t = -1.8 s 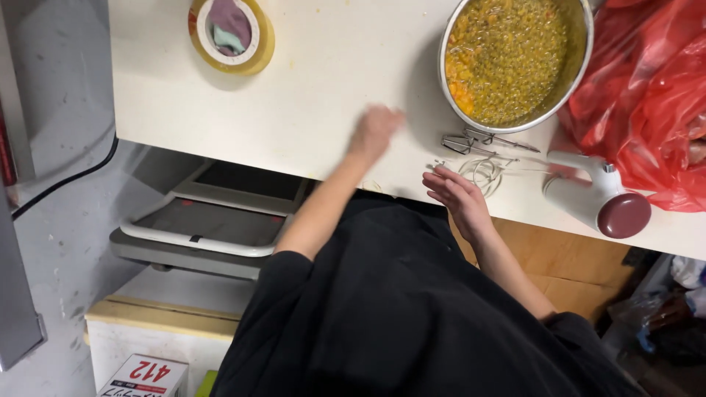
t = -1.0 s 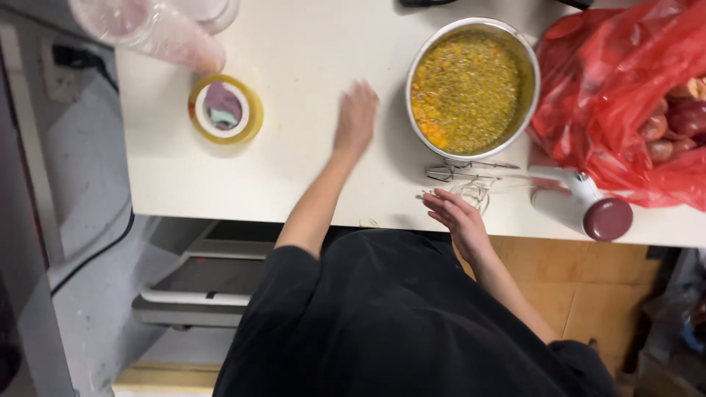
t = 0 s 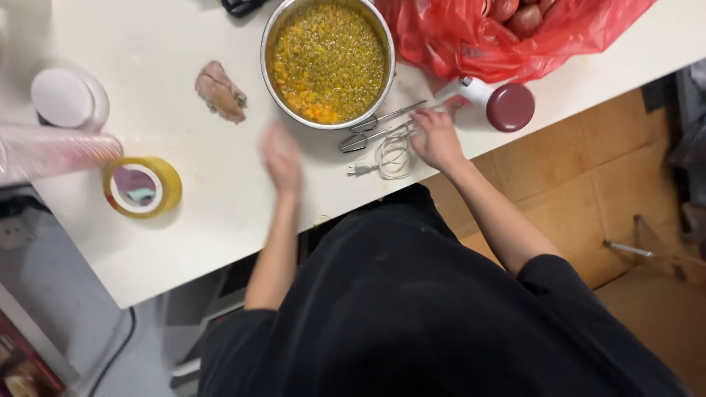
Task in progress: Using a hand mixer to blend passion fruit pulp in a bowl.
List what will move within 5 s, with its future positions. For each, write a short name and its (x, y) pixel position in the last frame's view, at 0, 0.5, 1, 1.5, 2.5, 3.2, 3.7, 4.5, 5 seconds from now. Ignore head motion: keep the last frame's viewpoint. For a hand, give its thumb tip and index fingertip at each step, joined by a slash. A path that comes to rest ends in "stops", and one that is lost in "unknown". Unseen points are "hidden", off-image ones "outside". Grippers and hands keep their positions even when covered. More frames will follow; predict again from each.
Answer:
white and maroon hand mixer: (491, 104) (493, 110) (493, 133) (338, 213) (261, 187) (263, 200) stops
metal wire beater: (384, 117) (384, 117) (384, 117) (384, 117) (417, 115) (331, 156) (332, 173) (326, 183) (307, 155)
white power cord with plug: (390, 158) (390, 158) (424, 160) (373, 194) (262, 239) stops
left hand: (288, 140)/(274, 127) (404, 142)/(402, 126) (468, 156)/(452, 124) (309, 226)/(311, 226) (216, 190)/(231, 195) (219, 195)/(233, 201) (221, 198)/(236, 204) (226, 193)/(240, 198) (224, 209)/(240, 210)
right hand: (412, 142)/(412, 121) (496, 133)/(522, 99) (506, 154)/(519, 95) (390, 220)/(353, 169) (404, 126)/(407, 118) (346, 150)/(344, 148) (352, 174)/(347, 155) (335, 178)/(344, 193) (355, 171)/(355, 143)

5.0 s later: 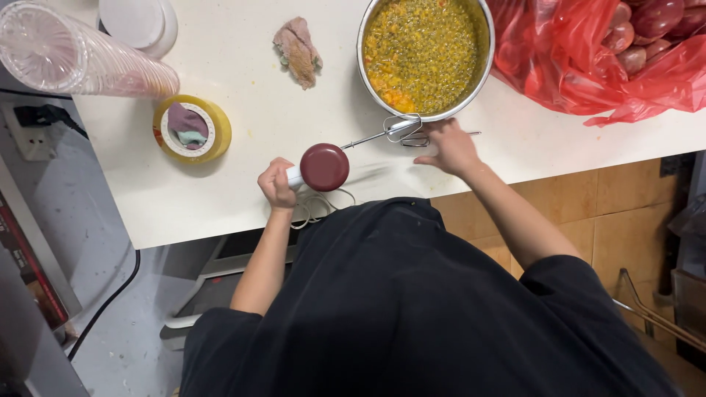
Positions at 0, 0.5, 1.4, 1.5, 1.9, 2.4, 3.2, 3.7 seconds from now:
white and maroon hand mixer: (318, 169) (321, 165) (320, 165) (320, 164) (323, 164) (322, 160) (320, 157) (323, 152)
metal wire beater: (384, 133) (390, 138) (387, 138) (386, 138) (391, 140) (392, 141) (387, 131) (422, 135)
metal wire beater: (435, 138) (465, 153) (409, 156) (408, 157) (396, 158) (395, 159) (386, 156) (422, 145)
white power cord with plug: (320, 206) (320, 206) (320, 206) (320, 206) (320, 206) (320, 206) (329, 205) (344, 207)
left hand: (283, 168)/(293, 172) (285, 162)/(296, 167) (283, 165)/(295, 170) (283, 164)/(295, 169) (284, 161)/(296, 167) (289, 156)/(296, 162) (321, 173)/(312, 180) (344, 214)/(340, 203)
right hand: (416, 161)/(423, 133) (468, 143)/(473, 133) (436, 147)/(428, 146) (433, 147)/(427, 145) (422, 147)/(411, 151) (415, 147)/(405, 163) (386, 172)/(390, 153) (346, 188)/(329, 135)

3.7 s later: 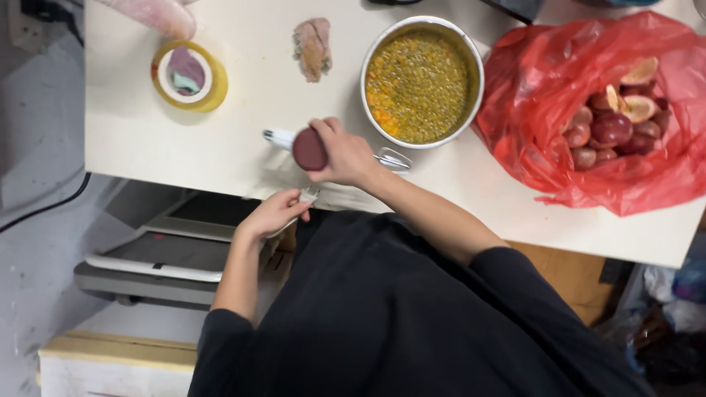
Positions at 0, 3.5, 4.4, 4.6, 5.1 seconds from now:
white and maroon hand mixer: (303, 147) hidden (621, 256) (494, 211) (435, 174)
metal wire beater: (390, 157) hidden hidden (595, 234) (518, 186)
metal wire beater: (388, 165) hidden hidden hidden (517, 202)
white power cord with plug: (303, 201) (453, 184) (272, 209) (267, 245) (298, 219)
left hand: (301, 207)/(302, 197) (181, 165)/(180, 169) (21, 214)/(40, 201) (43, 212)/(45, 196) (202, 173)/(157, 153)

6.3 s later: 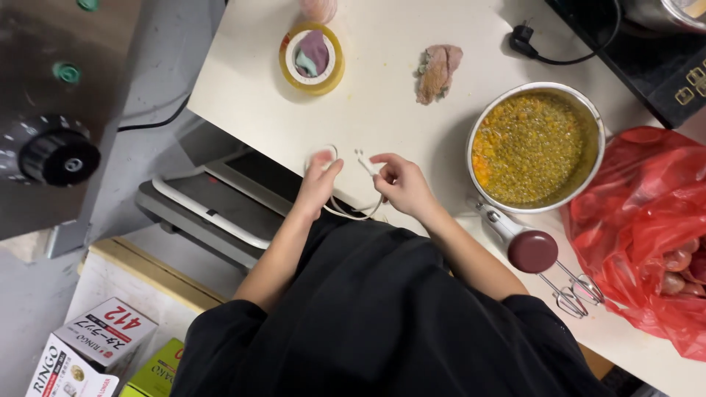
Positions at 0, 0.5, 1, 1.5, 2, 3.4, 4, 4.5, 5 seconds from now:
white and maroon hand mixer: (521, 241) (521, 241) (521, 241) (521, 241) (521, 241) (521, 241) (510, 230) (515, 274) (517, 173)
metal wire beater: (578, 281) (578, 281) (578, 281) (578, 281) (578, 281) (578, 281) (581, 274) (623, 254) hidden
metal wire beater: (560, 296) (560, 296) (560, 296) (560, 296) (560, 296) (560, 296) (560, 285) (617, 273) hidden
white power cord with plug: (353, 207) (337, 136) (302, 129) (300, 137) (303, 140) (318, 134) stops
left hand: (343, 164)/(334, 156) (259, 85)/(277, 79) outside outside outside (258, 37)/(253, 35) (496, 233)/(509, 206) (477, 300)/(489, 287) (538, 176)/(520, 197)
right hand: (377, 183)/(374, 169) (348, 170)/(351, 133) (392, 164)/(398, 150) (380, 154)/(386, 144) (385, 157)/(390, 147) (409, 201)/(413, 187) (484, 247)/(515, 241) (505, 299)/(533, 256) (506, 209)/(508, 188)

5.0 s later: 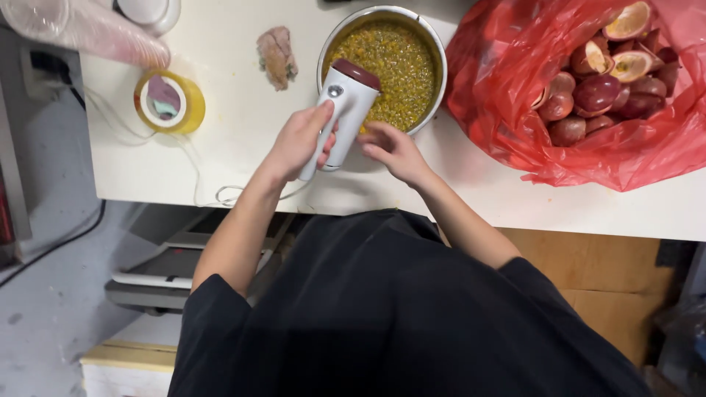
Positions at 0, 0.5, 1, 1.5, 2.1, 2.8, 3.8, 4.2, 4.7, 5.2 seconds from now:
white and maroon hand mixer: (344, 114) (361, 113) (437, 116) (456, 100) (412, 80) (404, 143) (416, 89) (391, 106) (418, 131) (437, 125)
left hand: (330, 108)/(339, 133) (364, 96)/(379, 110) (371, 129)/(390, 116) (318, 102)/(334, 103) (315, 112)/(328, 112) (306, 116)/(322, 117) (305, 125)/(324, 127) stops
right hand: (368, 150)/(366, 131) (401, 170)/(399, 140) (427, 129)/(432, 115) (418, 66)/(419, 88) (358, 39)/(373, 64) (363, 126)/(377, 131) (371, 64)/(383, 83) (346, 87)/(363, 104) (377, 120)/(394, 128) (386, 106)/(407, 119)

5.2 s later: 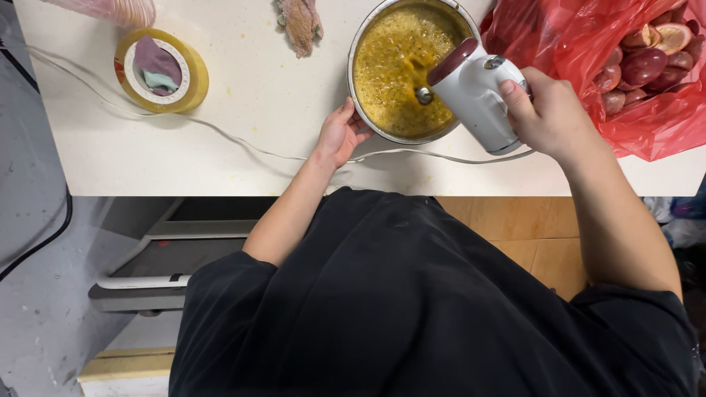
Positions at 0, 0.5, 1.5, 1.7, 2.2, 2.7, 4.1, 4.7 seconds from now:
white and maroon hand mixer: (480, 96) (482, 83) (463, 73) (464, 73) (454, 81) (452, 79) (463, 76) (466, 76)
right hand: (502, 84)/(509, 97) (509, 65)/(507, 85) (490, 54)/(491, 75) (505, 46)/(496, 81) (495, 67)/(475, 89) (496, 67)/(471, 87) (498, 60)/(486, 88) (511, 70)/(491, 93)

